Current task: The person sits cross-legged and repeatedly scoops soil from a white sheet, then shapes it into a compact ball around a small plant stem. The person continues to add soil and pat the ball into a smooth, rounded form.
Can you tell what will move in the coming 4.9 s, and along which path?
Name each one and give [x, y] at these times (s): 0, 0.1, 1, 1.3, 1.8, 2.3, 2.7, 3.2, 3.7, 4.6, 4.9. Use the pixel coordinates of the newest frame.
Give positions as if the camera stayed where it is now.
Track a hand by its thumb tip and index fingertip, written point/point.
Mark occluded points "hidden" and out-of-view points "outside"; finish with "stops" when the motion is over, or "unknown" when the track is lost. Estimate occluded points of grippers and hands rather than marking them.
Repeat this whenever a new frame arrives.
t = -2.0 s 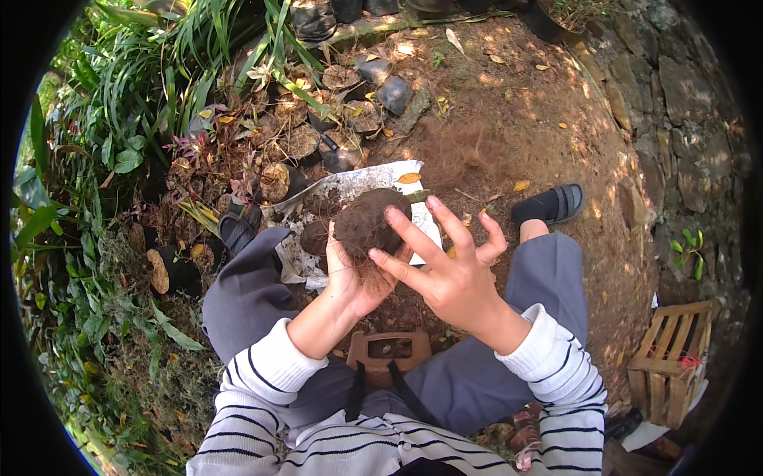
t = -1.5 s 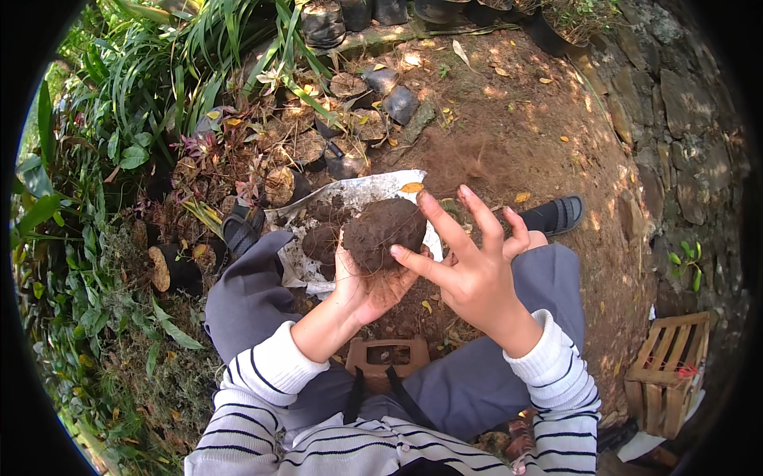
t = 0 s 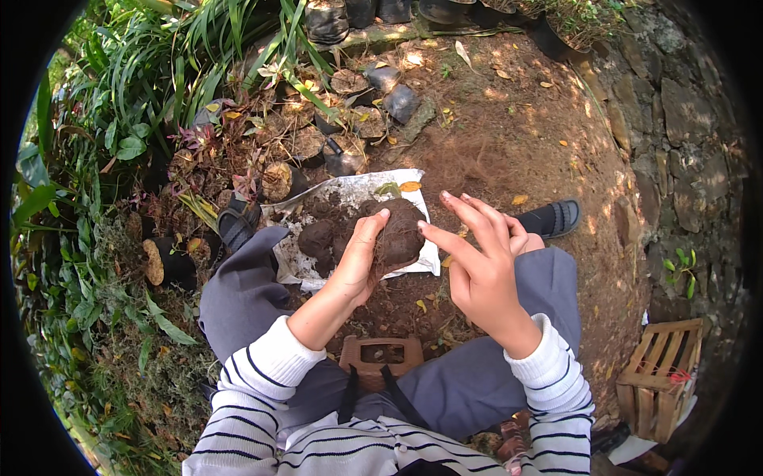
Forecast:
soil ball with plant stem: [397, 233] [401, 234] [389, 229] [396, 232] [405, 240] [408, 242] [406, 239] [399, 236] [404, 239] [363, 207] [327, 199]
left hand: [378, 210]/[402, 210] [379, 210]/[404, 210] [365, 203]/[400, 206] [364, 205]/[402, 208] [378, 209]/[412, 217] [389, 215]/[410, 217] [391, 214]/[402, 210] [397, 217]/[390, 209] [402, 218]/[392, 213] [334, 186]/[357, 169] [294, 175]/[325, 164]
right hand: [452, 255]/[413, 238] [451, 256]/[412, 238] [427, 265]/[394, 253] [442, 258]/[399, 242] [462, 254]/[418, 227] [456, 255]/[420, 243] [456, 258]/[418, 242] [459, 263]/[420, 250] [453, 270]/[418, 255] [458, 240]/[441, 221] [423, 255]/[413, 246]

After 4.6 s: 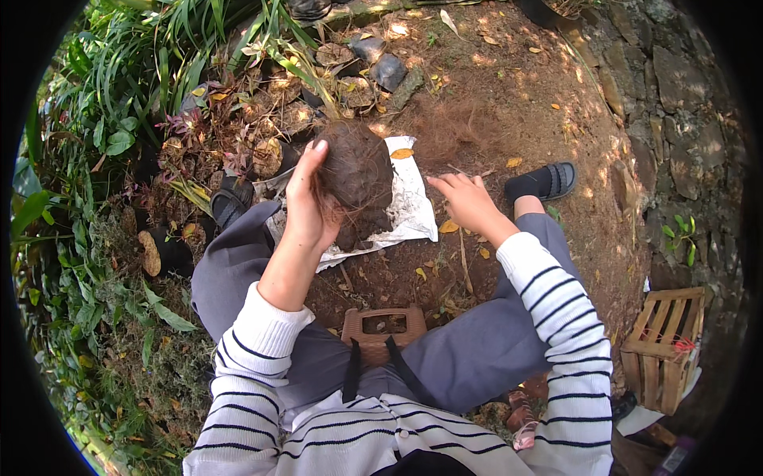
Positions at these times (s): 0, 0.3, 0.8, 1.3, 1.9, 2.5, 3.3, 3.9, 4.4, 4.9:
soil ball with plant stem: [354, 167] [318, 163] [327, 175] [319, 175] [334, 178] [436, 237] [420, 233] [419, 231] [416, 224] [413, 226]
left hand: [324, 146]/[346, 131] [284, 141]/[315, 129] [288, 158]/[317, 152] [282, 160]/[314, 152] [304, 159]/[321, 154] [422, 206]/[439, 204] [426, 244]/[428, 203] [431, 247]/[422, 199] [427, 240]/[417, 193] [401, 205]/[412, 192]
right hand: [454, 204]/[435, 185] [420, 224]/[409, 216] [376, 211]/[382, 191] [375, 203]/[383, 194] [375, 190]/[370, 183] [487, 216]/[487, 189] [479, 242]/[463, 216] [467, 226]/[450, 208] [475, 230]/[452, 214] [461, 236]/[443, 228]

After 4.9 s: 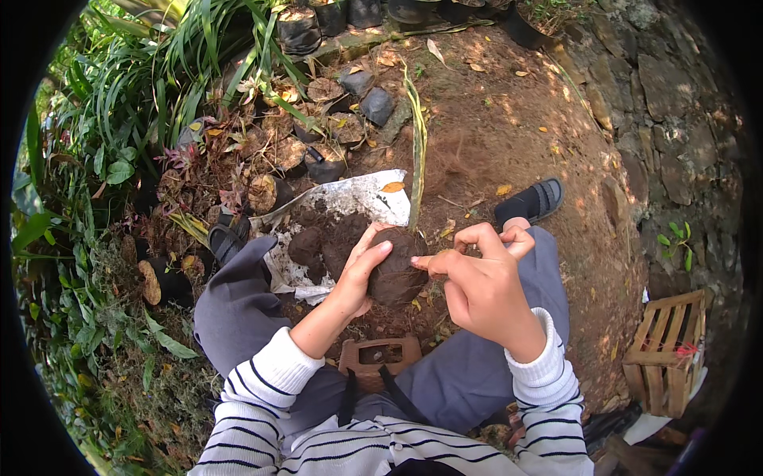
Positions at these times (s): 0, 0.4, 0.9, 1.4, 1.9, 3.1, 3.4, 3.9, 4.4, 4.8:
soil ball with plant stem: [397, 265] [393, 262] [399, 267] [392, 264] [349, 231] [317, 223] [321, 226] [319, 226] [324, 227] [333, 227]
left hand: [386, 244]/[397, 230] [382, 239]/[393, 227] [379, 238]/[398, 233] [366, 231]/[394, 229] [310, 197]/[349, 194] [280, 196]/[311, 195] [282, 199]/[315, 201] [282, 199]/[315, 201] [287, 201]/[321, 203] [301, 199]/[329, 201]
right hand: [443, 273]/[424, 267] [432, 278]/[416, 271] [442, 270]/[417, 252] [441, 267]/[417, 261] [430, 261]/[402, 231] [367, 266]/[367, 243] [368, 264]/[368, 250] [374, 229]/[383, 219] [366, 270]/[361, 259] [381, 224]/[385, 215]

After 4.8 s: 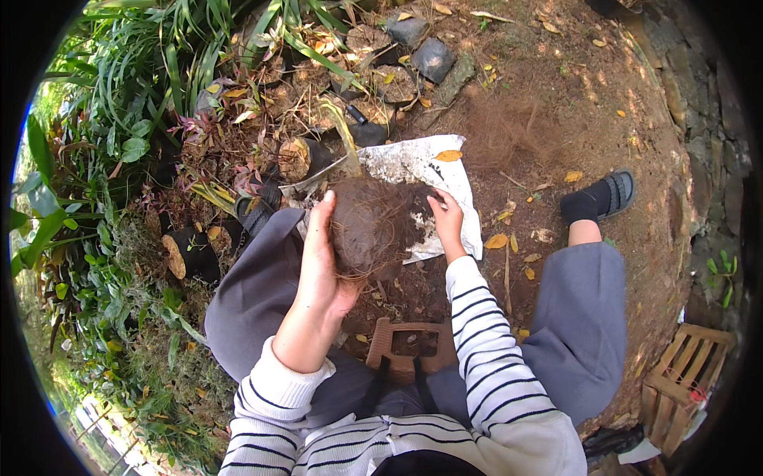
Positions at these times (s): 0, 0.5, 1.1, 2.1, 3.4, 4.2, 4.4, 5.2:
soil ball with plant stem: [368, 227] [444, 259] [447, 261] [445, 259] [450, 271] [448, 274] [443, 275] [441, 263]
left hand: [326, 193]/[364, 191] [412, 211]/[450, 206] [415, 222]/[455, 222] [434, 240]/[440, 204] [452, 250]/[447, 208] [460, 280]/[449, 218] [436, 245]/[444, 213] [411, 214]/[440, 200]
right hand: [429, 197]/[434, 186] [548, 194]/[543, 168] [482, 243]/[491, 222] [505, 265]/[460, 247] [519, 259]/[477, 247] [513, 284]/[466, 272] [514, 281]/[466, 268] [501, 276]/[453, 264]

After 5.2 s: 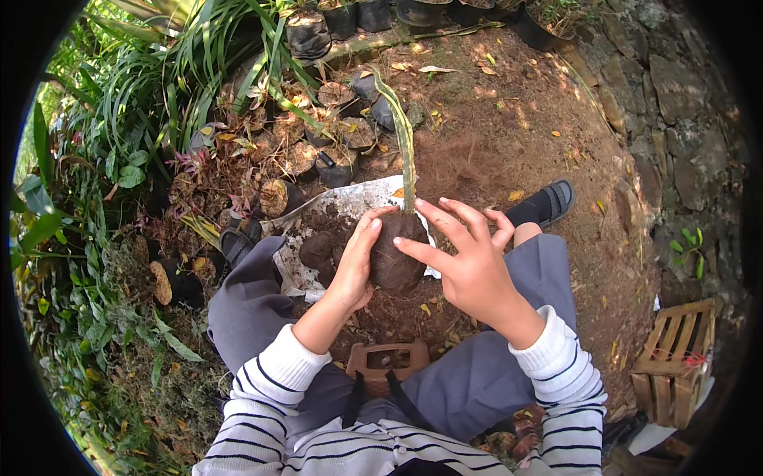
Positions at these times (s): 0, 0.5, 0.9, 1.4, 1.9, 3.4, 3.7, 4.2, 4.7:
soil ball with plant stem: [397, 251] [398, 246] [395, 245] [395, 256] [315, 207] [295, 221] [302, 221] [319, 212] [370, 243]
small clump of dark soil: hidden hidden hidden hidden hidden hidden [367, 235] [399, 201] [458, 178]
left hand: [372, 217]/[394, 209] [376, 217]/[386, 204] [365, 216]/[384, 204] [388, 244]/[388, 210] [277, 177]/[310, 172] [265, 201]/[290, 193] [271, 197]/[292, 194] [296, 189]/[316, 183] [336, 204]/[374, 204]
right hand: [444, 255]/[404, 245] [424, 262]/[384, 249] [435, 257]/[401, 243] [453, 258]/[409, 234] [447, 241]/[426, 216] [362, 245]/[359, 244] [362, 240]/[361, 232] [406, 196]/[403, 187] [447, 186]/[446, 170]

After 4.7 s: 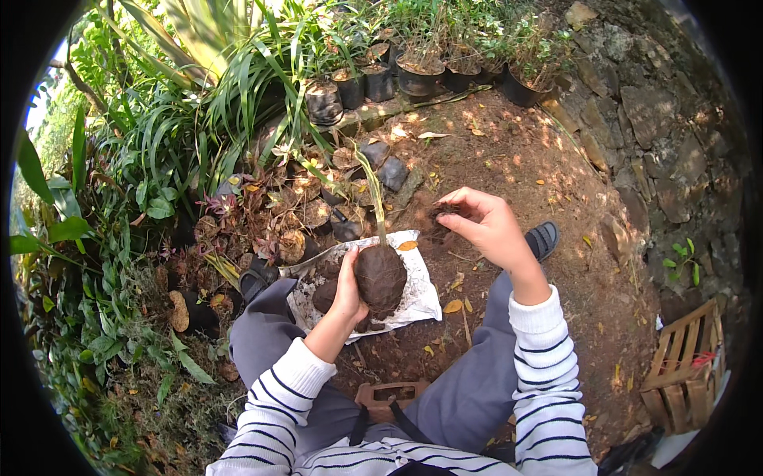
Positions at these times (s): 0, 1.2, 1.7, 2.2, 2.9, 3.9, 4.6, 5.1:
soil ball with plant stem: [380, 277] [383, 272] [388, 271] [390, 268] [393, 269] [407, 279] [412, 285] [404, 286]
small clump of dark soil: [446, 218] [408, 238] [393, 245] hidden hidden hidden hidden hidden
left hand: [353, 244]/[383, 247] [371, 248]/[378, 240] [371, 247]/[389, 244] [391, 255]/[386, 241] [383, 248]/[397, 247] [408, 266]/[408, 256] [415, 276]/[414, 257] [411, 276]/[405, 258]
right hand: [438, 223]/[437, 212] [405, 243]/[401, 227] [403, 264]/[398, 245] [411, 298]/[403, 264] [412, 266]/[408, 247] [434, 270]/[412, 256] [435, 268]/[413, 260] [430, 275]/[407, 263]

